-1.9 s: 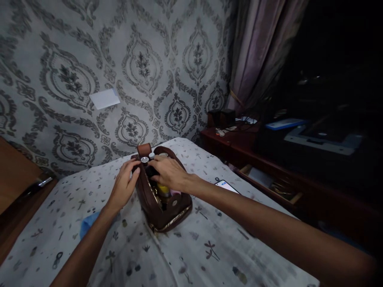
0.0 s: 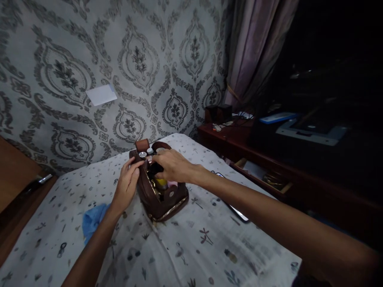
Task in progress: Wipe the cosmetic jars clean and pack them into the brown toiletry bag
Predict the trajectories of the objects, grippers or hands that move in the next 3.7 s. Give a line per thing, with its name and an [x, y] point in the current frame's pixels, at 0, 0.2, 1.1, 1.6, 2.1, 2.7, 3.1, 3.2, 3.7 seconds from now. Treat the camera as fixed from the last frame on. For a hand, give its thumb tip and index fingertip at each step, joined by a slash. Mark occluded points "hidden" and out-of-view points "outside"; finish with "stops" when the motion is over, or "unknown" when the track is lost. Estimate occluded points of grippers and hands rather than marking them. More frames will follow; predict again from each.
right hand: [156, 174]/[153, 165] [160, 173]/[156, 165] [160, 175]/[160, 169] [171, 155]/[168, 149] [171, 167]/[174, 153] [181, 203]/[181, 188] stops

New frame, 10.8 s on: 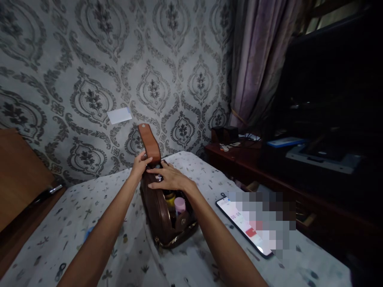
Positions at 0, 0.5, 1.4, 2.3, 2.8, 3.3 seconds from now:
left hand: [154, 158]/[152, 152] [156, 156]/[156, 157] [158, 165]/[159, 163] [166, 199]/[159, 175] [165, 210]/[165, 184] [170, 214]/[166, 185]
right hand: [148, 187]/[147, 171] [149, 187]/[153, 167] [167, 182]/[167, 160] [171, 179]/[167, 171] [170, 186]/[167, 174] [174, 187]/[169, 175]

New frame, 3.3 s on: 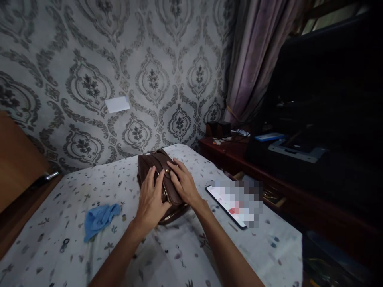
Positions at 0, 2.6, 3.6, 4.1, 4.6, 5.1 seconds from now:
right hand: [171, 172]/[167, 162] [161, 183]/[166, 166] [156, 183]/[164, 167] [148, 180]/[158, 158] [149, 180]/[156, 162] [149, 179]/[156, 161]

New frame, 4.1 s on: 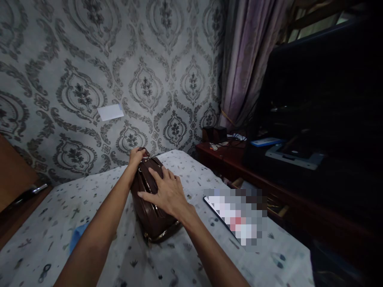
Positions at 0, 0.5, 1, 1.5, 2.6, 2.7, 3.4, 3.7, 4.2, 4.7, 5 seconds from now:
left hand: [146, 147]/[145, 146] [148, 148]/[146, 149] [142, 158]/[141, 154] unknown
right hand: [139, 194]/[150, 168] [139, 193]/[148, 173] [140, 192]/[148, 171] [140, 193]/[148, 172] [168, 174]/[165, 164] [164, 173]/[162, 166] [152, 182]/[156, 167] [148, 182]/[157, 168] [142, 189]/[158, 168] stops

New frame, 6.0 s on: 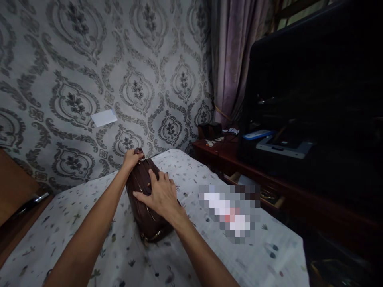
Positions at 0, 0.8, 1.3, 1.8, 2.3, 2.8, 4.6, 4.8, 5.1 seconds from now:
left hand: [144, 151]/[142, 153] [146, 157]/[142, 159] [151, 164]/[145, 161] [148, 158]/[143, 160] [146, 155]/[143, 160] [141, 160]/[139, 158] [149, 157]/[144, 163] [150, 157]/[145, 163] [152, 159]/[146, 165]
right hand: [134, 192]/[151, 170] [136, 191]/[151, 169] [149, 180]/[156, 169] [147, 184]/[152, 171] [146, 184]/[152, 173] [145, 184]/[153, 171] [140, 191]/[151, 171] stops

